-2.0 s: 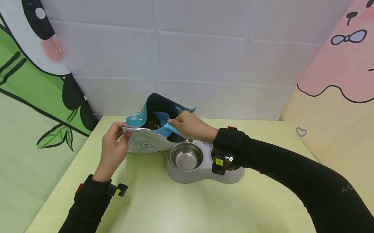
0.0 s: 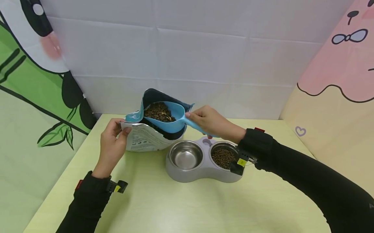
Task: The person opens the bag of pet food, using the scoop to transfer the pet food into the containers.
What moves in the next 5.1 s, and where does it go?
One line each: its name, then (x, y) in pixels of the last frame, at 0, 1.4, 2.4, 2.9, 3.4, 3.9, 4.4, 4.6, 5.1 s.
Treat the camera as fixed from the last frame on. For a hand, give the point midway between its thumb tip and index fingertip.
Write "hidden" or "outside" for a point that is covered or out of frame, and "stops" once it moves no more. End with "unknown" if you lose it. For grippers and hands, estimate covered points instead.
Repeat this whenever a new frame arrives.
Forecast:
blue plastic scoop: (167, 116) (172, 113) (179, 112) (184, 110) (194, 105) (208, 102) (221, 103) (222, 103) (225, 109)
right hand: (185, 122) (190, 119) (197, 118) (203, 117) (213, 112) (225, 109) (234, 111) (236, 111) (239, 117)

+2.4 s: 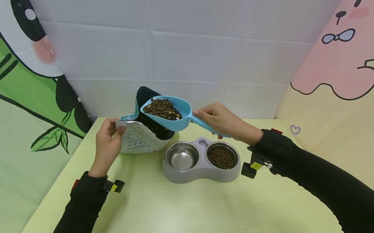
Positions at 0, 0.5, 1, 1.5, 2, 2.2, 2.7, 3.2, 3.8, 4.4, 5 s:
blue plastic scoop: (171, 113) (175, 110) (186, 106) (200, 103) (212, 103) (214, 103) (217, 109) (217, 120) (211, 130) (207, 140) (205, 144)
right hand: (189, 118) (194, 117) (204, 112) (216, 108) (226, 111) (228, 111) (231, 116) (231, 125) (225, 135) (221, 144) (220, 146)

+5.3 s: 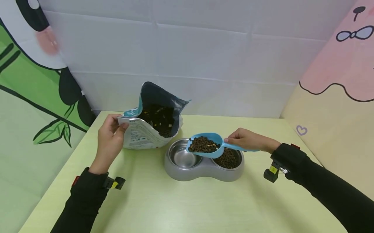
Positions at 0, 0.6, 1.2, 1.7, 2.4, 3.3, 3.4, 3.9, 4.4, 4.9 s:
blue plastic scoop: (209, 145) (209, 146) (207, 148) (207, 147) (207, 145) (204, 143) (204, 143) (204, 138) stops
right hand: (225, 145) (224, 143) (219, 143) (217, 143) (214, 142) (211, 139) (211, 139) (211, 136) stops

